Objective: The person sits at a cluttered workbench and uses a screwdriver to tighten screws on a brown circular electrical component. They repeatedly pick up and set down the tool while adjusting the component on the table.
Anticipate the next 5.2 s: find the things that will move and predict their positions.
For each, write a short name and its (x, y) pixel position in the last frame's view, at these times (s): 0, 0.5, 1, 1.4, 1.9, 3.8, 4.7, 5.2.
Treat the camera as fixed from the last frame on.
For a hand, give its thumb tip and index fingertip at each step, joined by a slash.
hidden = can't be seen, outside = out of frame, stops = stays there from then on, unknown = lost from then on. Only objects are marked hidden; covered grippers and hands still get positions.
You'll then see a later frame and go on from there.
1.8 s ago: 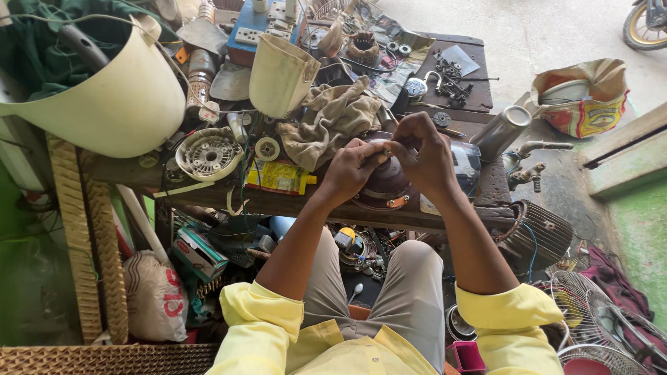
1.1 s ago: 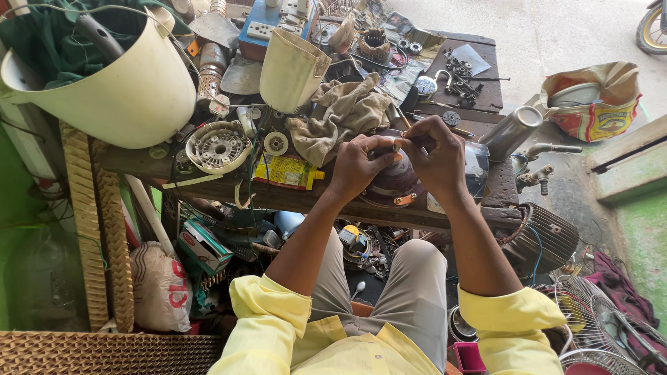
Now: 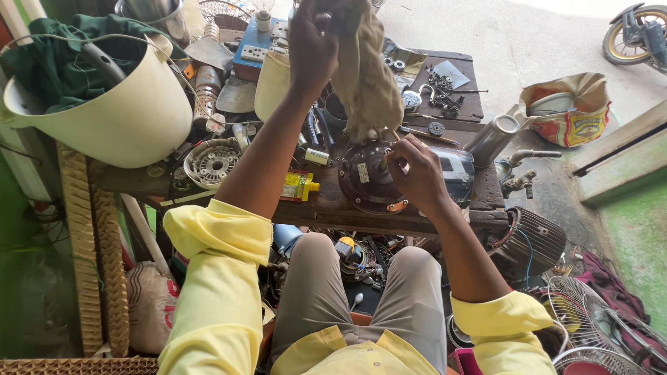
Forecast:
beige cloth rag: (365, 73) (321, 60) (330, 82) (247, 50) (260, 77) hidden hidden hidden
small cream plastic container: (271, 85) (271, 85) (270, 88) (196, 82) (226, 91) hidden hidden hidden
left hand: (334, 17)/(327, 12) (333, 28)/(326, 18) (329, 136)/(326, 111) (270, 76)/(256, 68) (305, 139)/(300, 115) (356, 154)/(345, 149) unknown
right hand: (388, 157)/(394, 157) (388, 159)/(396, 159) (387, 160)/(394, 161) (418, 140)/(423, 134) (399, 142)/(403, 134) (442, 175)/(441, 163) (445, 334)/(450, 321) (495, 362)/(530, 373)

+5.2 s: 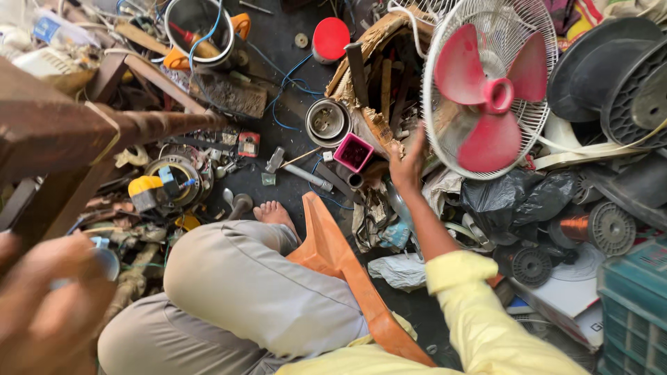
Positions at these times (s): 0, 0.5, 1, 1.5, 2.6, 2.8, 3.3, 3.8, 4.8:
red fan blade in white wire guard: (498, 95) (532, 76) (538, 45) (538, 45) (550, 66) (535, 69) stops
small thin grey metal tool: hidden (319, 158) (332, 134) (330, 133) (333, 127) (335, 131) stops
right hand: (396, 148)/(428, 128) (423, 111)/(429, 112) (377, 76)/(404, 52) (402, 93)/(420, 87) (438, 70)/(432, 79) (404, 98)/(410, 98) (401, 102)/(414, 95) (403, 102)/(411, 98) (383, 125)/(386, 118)

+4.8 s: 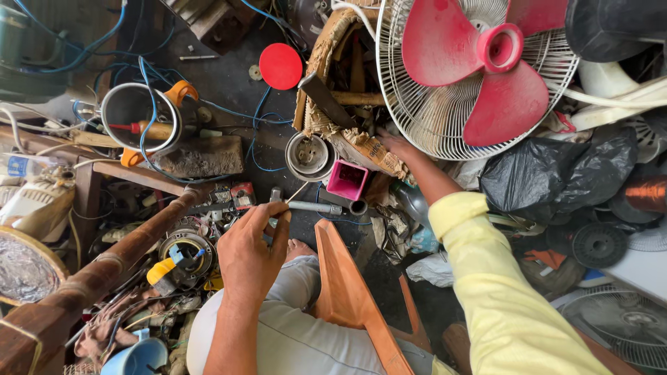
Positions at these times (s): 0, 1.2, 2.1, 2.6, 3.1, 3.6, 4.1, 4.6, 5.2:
green-handled screwdriver: hidden hidden hidden (370, 128) (366, 180) hidden hidden hidden hidden
long flat metal file: (326, 102) (326, 102) (326, 102) (326, 102) (326, 102) (326, 102) (327, 113) (328, 121) (350, 210)
small thin grey metal tool: (272, 223) (277, 213) (282, 208) (274, 214) hidden hidden hidden hidden hidden
left hand: (288, 216)/(283, 207) (294, 208)/(289, 200) (299, 206)/(295, 200) (293, 203)/(289, 196) (318, 199)/(310, 184) (287, 202)/(281, 195) (316, 187)/(311, 180) (318, 188)/(313, 179) (320, 195)/(315, 184)
right hand: (375, 143)/(378, 132) (368, 144)/(371, 137) (373, 122)/(381, 120) (380, 115)/(376, 119) (371, 175)/(371, 171) (403, 161)/(402, 148) (347, 158)/(348, 139) (358, 145)/(359, 131) (387, 178)/(379, 168)

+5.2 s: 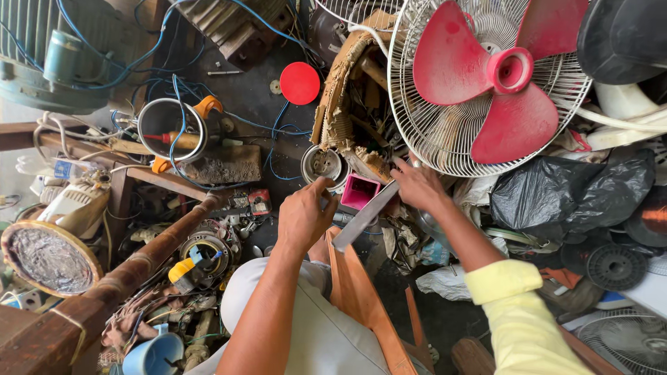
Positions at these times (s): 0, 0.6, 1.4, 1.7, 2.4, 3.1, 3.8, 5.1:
green-handled screwdriver: hidden hidden hidden hidden (340, 204) outside outside outside
long flat metal file: (367, 215) (355, 192) (347, 191) (338, 194) (331, 325) outside stops
left hand: (336, 197)/(331, 186) (339, 204)/(329, 190) (336, 206)/(329, 194) (338, 209)/(330, 197) (317, 196)/(290, 178) outside outside outside
right hand: (406, 182)/(398, 172) (360, 113)/(360, 102) (369, 120)/(368, 128) (357, 107)/(357, 107) (341, 210)/(331, 186) outside outside outside

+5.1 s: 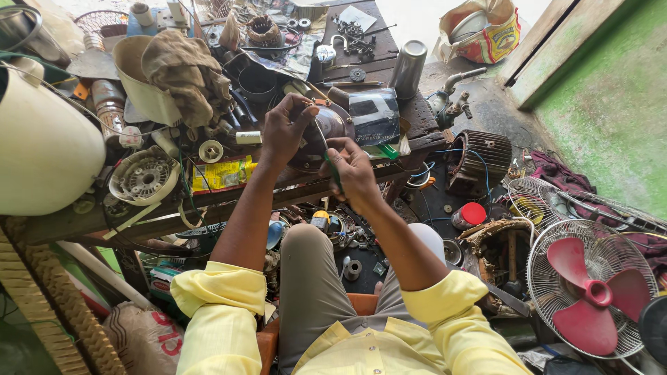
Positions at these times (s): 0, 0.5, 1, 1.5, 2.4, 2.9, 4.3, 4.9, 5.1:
green-handled screwdriver: (328, 156) (334, 143) (337, 151) (333, 151) (348, 129) (342, 132) (330, 132) (329, 131) (348, 134)
left hand: (317, 109)/(311, 108) (315, 111)/(310, 104) (313, 101)/(316, 96) (311, 103)/(315, 99) (319, 113)/(313, 102) (317, 111)/(318, 105) (311, 99)/(317, 96) (305, 96)/(316, 97) (311, 103)/(318, 100)
right hand: (329, 151)/(326, 144) (334, 153)/(336, 136) (334, 156)/(332, 139) (330, 155)/(329, 138) (350, 137)/(339, 123) (351, 138)/(336, 127) (344, 152)/(332, 130) (339, 144)/(331, 130) (342, 138)/(335, 125)

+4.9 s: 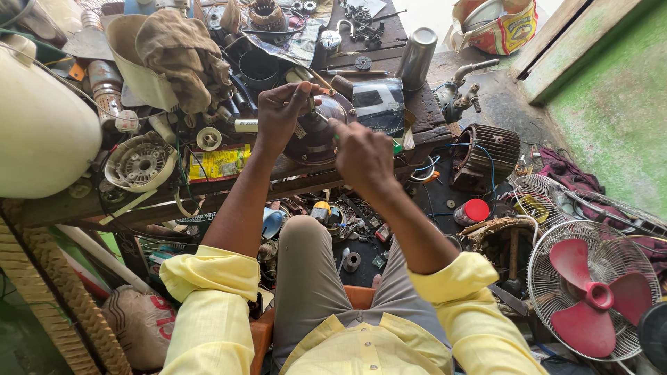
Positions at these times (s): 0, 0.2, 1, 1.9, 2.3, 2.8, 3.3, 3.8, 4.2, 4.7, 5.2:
green-handled screwdriver: (330, 123) (349, 127) (353, 116) (340, 129) (336, 125) (336, 131) (349, 125) (355, 115) (349, 117) (346, 128) (344, 132)
left hand: (307, 85)/(317, 87) (312, 93)/(320, 90) (319, 101)/(320, 96) (317, 104)/(321, 98) (313, 93)/(322, 89) (308, 90)/(321, 87) (308, 93)/(321, 92) (318, 107)/(316, 96) stops
right hand: (340, 137)/(332, 122) (344, 132)/(336, 118) (351, 129)/(339, 112) (344, 131)/(331, 122) (347, 138)/(337, 123) (340, 142)/(332, 122) (342, 134)/(337, 119) (347, 127)/(341, 112) (351, 124)/(340, 118) (351, 140)/(336, 124) (349, 143)/(339, 127)

